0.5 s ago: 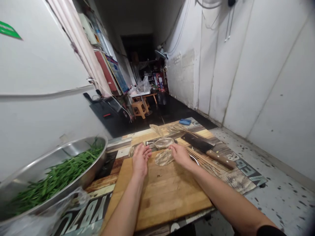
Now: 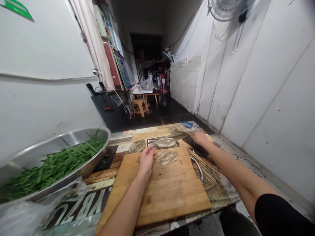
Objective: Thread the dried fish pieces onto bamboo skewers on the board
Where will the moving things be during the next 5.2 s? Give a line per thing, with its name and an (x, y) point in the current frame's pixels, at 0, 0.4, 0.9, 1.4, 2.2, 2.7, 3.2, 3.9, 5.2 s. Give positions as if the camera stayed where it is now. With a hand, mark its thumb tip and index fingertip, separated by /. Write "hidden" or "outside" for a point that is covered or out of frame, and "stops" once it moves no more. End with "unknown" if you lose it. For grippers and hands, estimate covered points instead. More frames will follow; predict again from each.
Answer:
flat oval dried fish piece: (167, 157) (167, 157) (169, 157) (169, 160) (168, 150) (167, 146) (168, 148) (144, 142) (146, 141)
thin bamboo skewer: hidden hidden (213, 166) (199, 161) (191, 159) (188, 156) (186, 153) (183, 174) (181, 171)
left hand: (154, 150)/(154, 146) (161, 155)/(161, 151) (167, 159)/(161, 153) (165, 157)/(162, 155) (166, 153)/(164, 150) (164, 151)/(165, 149) (160, 152)/(166, 148) (147, 143)/(143, 143) (147, 143)/(145, 143)

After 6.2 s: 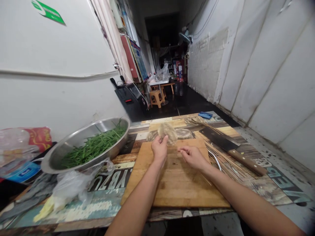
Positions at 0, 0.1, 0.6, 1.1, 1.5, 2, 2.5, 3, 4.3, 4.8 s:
flat oval dried fish piece: (167, 133) (169, 133) (175, 135) (171, 136) (177, 135) (172, 137) (174, 139) (168, 137) stops
thin bamboo skewer: (195, 168) (196, 168) (200, 167) (201, 170) (201, 170) (200, 171) (200, 175) (197, 168) stops
left hand: (168, 136)/(166, 134) (170, 136)/(169, 134) (174, 138)/(174, 137) (170, 137)/(169, 137) (176, 138)/(176, 138) (173, 137)/(171, 136) (175, 140)/(173, 139) (170, 137)/(168, 136) stops
right hand: (180, 152)/(177, 154) (180, 151)/(177, 151) (180, 148)/(177, 148) (179, 150)/(176, 148) (180, 146)/(179, 146) (179, 148)/(176, 150) (179, 148)/(179, 154) (179, 149)/(179, 152) stops

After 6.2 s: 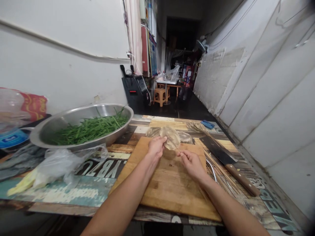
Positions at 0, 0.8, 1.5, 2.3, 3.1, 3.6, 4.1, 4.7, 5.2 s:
flat oval dried fish piece: (170, 138) (172, 142) (174, 141) (174, 142) (177, 143) (173, 139) (173, 138) (177, 139) (174, 141)
thin bamboo skewer: (195, 180) (196, 181) (197, 182) (191, 184) (192, 182) (192, 175) (192, 173) (193, 172) (188, 172)
left hand: (168, 137)/(165, 136) (171, 136)/(170, 136) (173, 138)/(172, 137) (175, 141)/(174, 139) (173, 140)/(172, 142) (169, 136)/(168, 138) (170, 135)/(168, 136) (175, 136)/(172, 136) (170, 132)/(167, 134)

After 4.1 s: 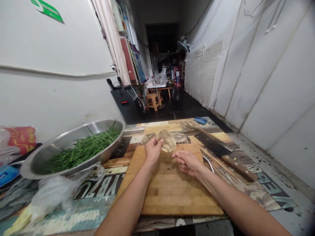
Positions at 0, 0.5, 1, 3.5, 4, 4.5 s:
thin bamboo skewer: (189, 172) (189, 171) (186, 172) (184, 171) stops
right hand: (175, 153)/(173, 158) (176, 150)/(173, 156) (175, 155)/(173, 161) (173, 157)/(170, 160) (172, 160)/(171, 166) (173, 158)/(169, 159)

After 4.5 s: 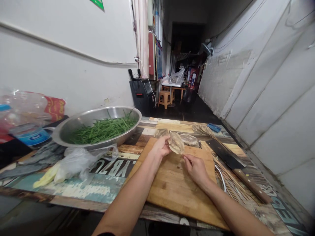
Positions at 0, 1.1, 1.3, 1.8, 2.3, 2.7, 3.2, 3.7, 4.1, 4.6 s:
thin bamboo skewer: (192, 172) (193, 172) (194, 170) (194, 170) (194, 168) (192, 168) (192, 168) (191, 167) stops

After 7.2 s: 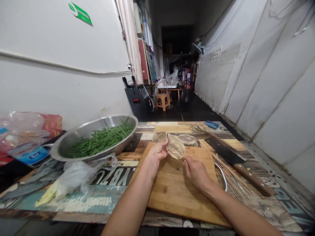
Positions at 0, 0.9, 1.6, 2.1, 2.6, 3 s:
right hand: (186, 161)/(182, 160) (185, 162)/(181, 161) (183, 165)/(182, 167) stops

